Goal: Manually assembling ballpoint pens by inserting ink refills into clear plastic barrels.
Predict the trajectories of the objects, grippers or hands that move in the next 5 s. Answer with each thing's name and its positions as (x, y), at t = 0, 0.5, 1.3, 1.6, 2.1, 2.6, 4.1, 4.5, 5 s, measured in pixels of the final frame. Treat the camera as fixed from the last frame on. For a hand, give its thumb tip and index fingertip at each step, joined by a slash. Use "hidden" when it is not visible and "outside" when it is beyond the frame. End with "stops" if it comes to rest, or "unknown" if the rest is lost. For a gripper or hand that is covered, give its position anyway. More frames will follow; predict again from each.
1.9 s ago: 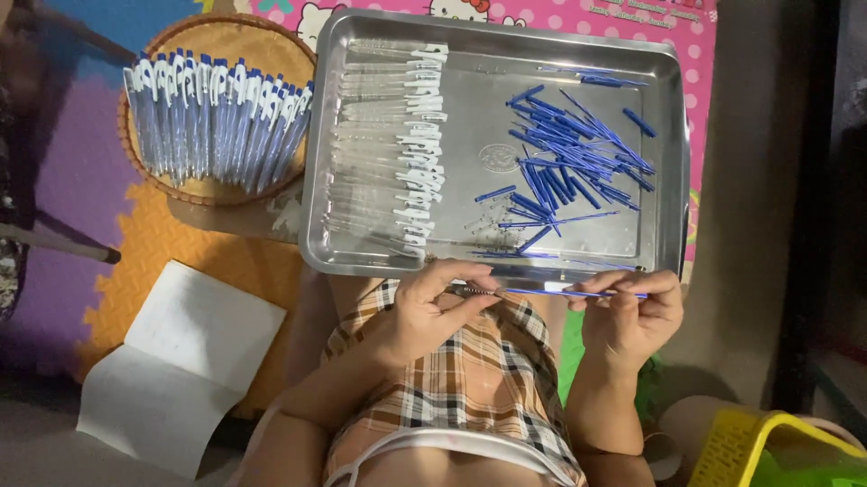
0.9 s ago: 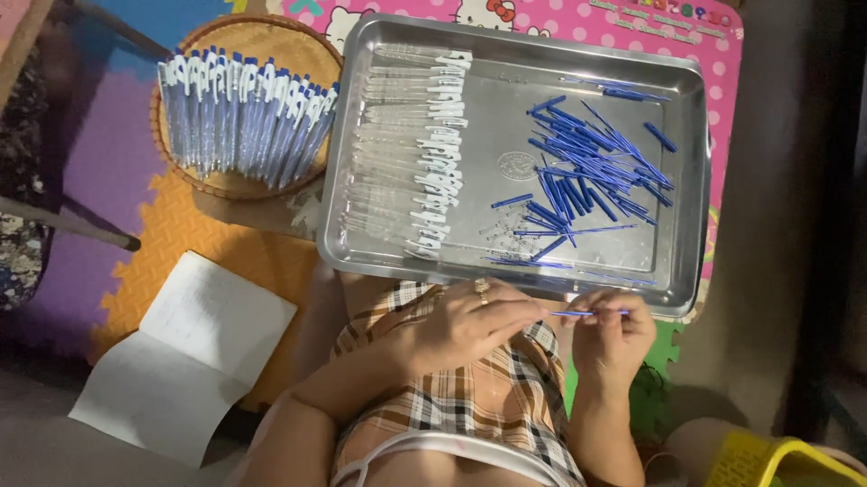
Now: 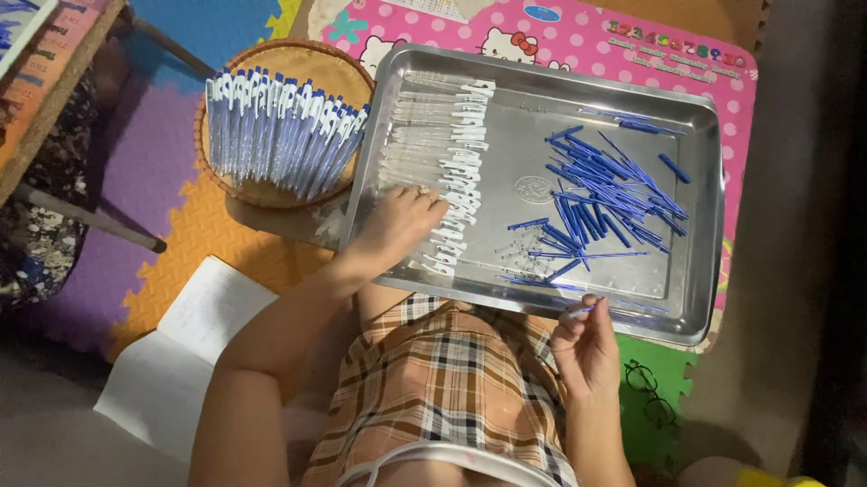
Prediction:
blue ink refill: (581, 311) (548, 288) (517, 289) (497, 293) (466, 300) (469, 299) (495, 350) (494, 361) (501, 370)
clear pen barrel with white clip: hidden (473, 258) (487, 307) (481, 300) (468, 291) (471, 292) (498, 345) (503, 352) (513, 361)
left hand: (434, 207)/(434, 213) (450, 259)/(480, 259) (479, 321)/(497, 296) (484, 314)/(493, 289) (468, 290)/(487, 268) (468, 291)/(487, 267) (499, 351)/(523, 341) (501, 360)/(526, 344) (510, 367)/(534, 355)
right hand: (604, 306)/(589, 299) (592, 305)/(580, 292) (535, 272)/(549, 237) (494, 279)/(501, 256) (587, 273)/(586, 253) (628, 250)/(625, 228) (604, 310)/(586, 300) (605, 307)/(587, 299) (573, 311)/(563, 310)

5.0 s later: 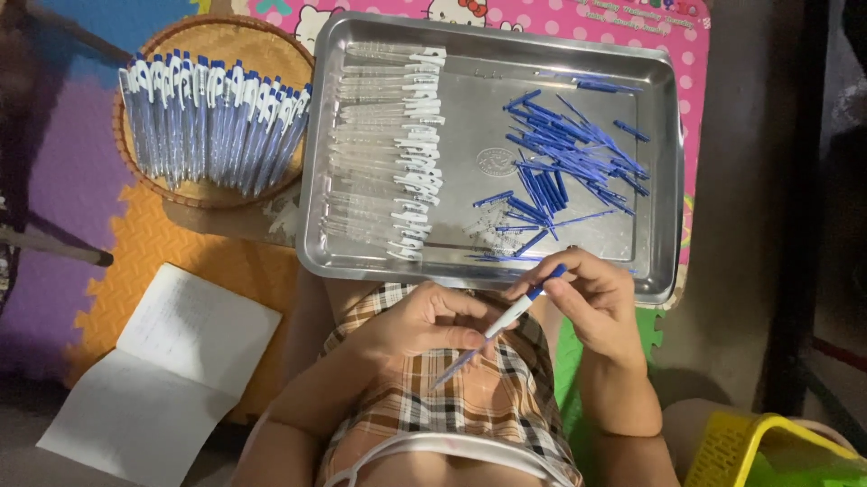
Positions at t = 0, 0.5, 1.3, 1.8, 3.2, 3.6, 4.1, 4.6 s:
blue ink refill: (474, 349) (487, 341) (497, 326) (499, 327) hidden hidden hidden hidden
clear pen barrel with white clip: (485, 338) (498, 329) (501, 322) (503, 323) (498, 300) (498, 299) (501, 283) (196, 104)
blue pen plunger: (546, 281) (561, 264) (555, 261) (555, 262) hidden hidden (533, 265) (184, 60)
left hand: (483, 344)/(507, 329) (498, 340)/(524, 308) (499, 344)/(530, 298) (503, 345)/(533, 299) (490, 303)/(502, 274) (489, 313)/(498, 275) (484, 305)/(494, 276) (212, 132)/(199, 114)
right hand: (541, 281)/(531, 281) (546, 269)/(534, 270) (569, 258)/(549, 243) (565, 262)/(546, 245) (551, 283)/(506, 300) (531, 280)/(504, 299) (491, 290)/(496, 262) (582, 245)/(595, 212)

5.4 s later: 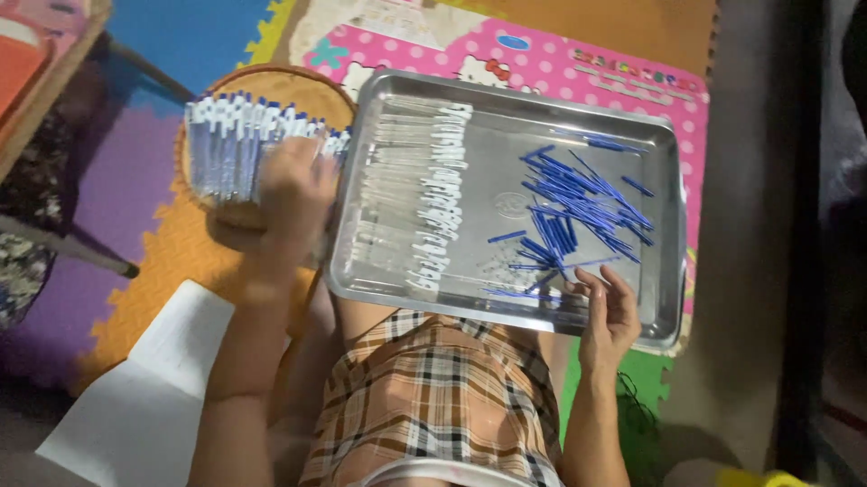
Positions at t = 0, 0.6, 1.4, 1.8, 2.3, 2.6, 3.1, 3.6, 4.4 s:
blue ink refill: hidden hidden hidden hidden hidden (609, 235) (557, 287) (576, 316) (563, 320)
small metal spring: hidden hidden hidden hidden hidden hidden (513, 277) (502, 314) (507, 315)
left hand: (327, 152)/(319, 143) (503, 265)/(511, 262) (513, 282)/(529, 279) (512, 287)/(521, 282) (515, 286)/(521, 281) (512, 277)/(519, 272) (508, 284)/(515, 276) (517, 320)/(516, 292) (517, 318)/(523, 302)
right hand: (599, 289)/(606, 268) (599, 289)/(595, 275) (599, 239)/(598, 225) (616, 203)/(611, 202) (621, 212)/(619, 206) (625, 231)/(622, 228) (593, 297)/(587, 288) (665, 321)/(658, 316) (641, 327)/(635, 320)

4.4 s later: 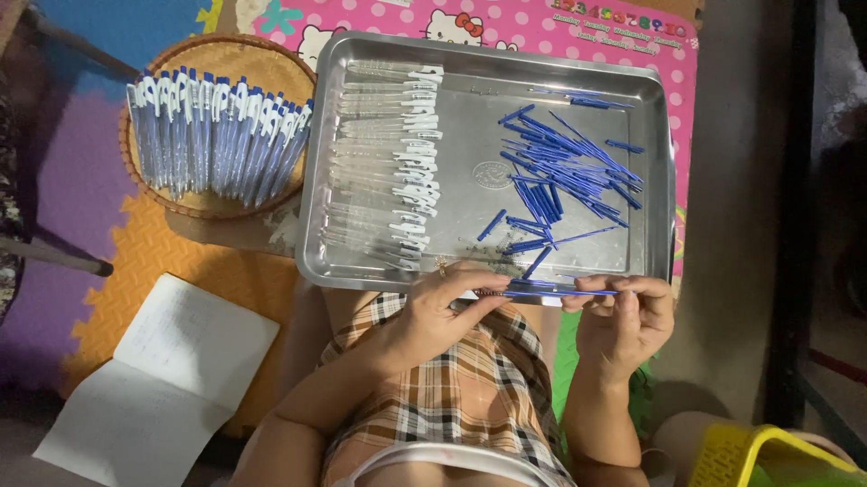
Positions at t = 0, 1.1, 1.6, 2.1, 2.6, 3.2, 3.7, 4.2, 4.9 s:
blue ink refill: (553, 292) (564, 301) (551, 300) (565, 273) (556, 274) (506, 265) (459, 290) (485, 243) (544, 253)
clear pen barrel with white clip: hidden hidden hidden hidden (460, 263) (474, 279) (459, 287) (478, 242) (466, 238)
left hand: (504, 295)/(509, 278) (435, 251)/(462, 247) (376, 201)/(400, 173) (430, 230)/(437, 231) (449, 262)/(467, 257) (466, 293)/(478, 270) (462, 295)/(471, 270) (420, 235)/(496, 236) (452, 236)/(462, 223)
right hand: (634, 294)/(628, 287) (570, 295)/(566, 289) (563, 293)/(558, 289) (580, 277)/(577, 269) (589, 281)/(587, 273) (500, 269)/(500, 251) (484, 264)/(479, 246) (542, 253)/(538, 244) (584, 249)/(572, 242)

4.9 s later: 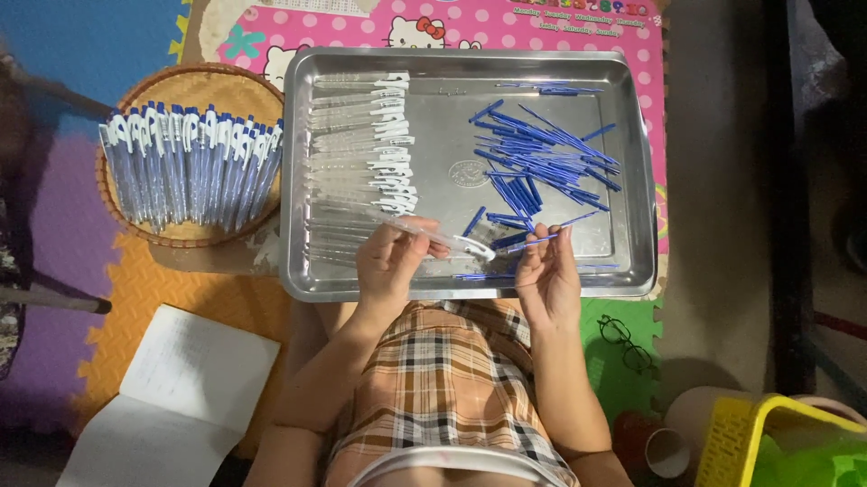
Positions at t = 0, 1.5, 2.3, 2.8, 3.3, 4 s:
blue ink refill: (526, 243) (538, 246) (556, 278) (557, 268) (495, 279) hidden
clear pen barrel with white clip: (439, 238) (486, 250) (448, 231) (472, 258) (496, 279) (474, 292)
left hand: (424, 238)/(434, 224) (489, 245)/(489, 246) (423, 226)/(431, 215) (467, 259)/(468, 245) (501, 287)/(495, 272) (472, 318)/(481, 304)
right hand: (564, 235)/(552, 230) (578, 246)/(578, 241) (625, 294)/(622, 285) (614, 276)/(611, 268) (589, 282)/(577, 262) (479, 301)/(487, 270)

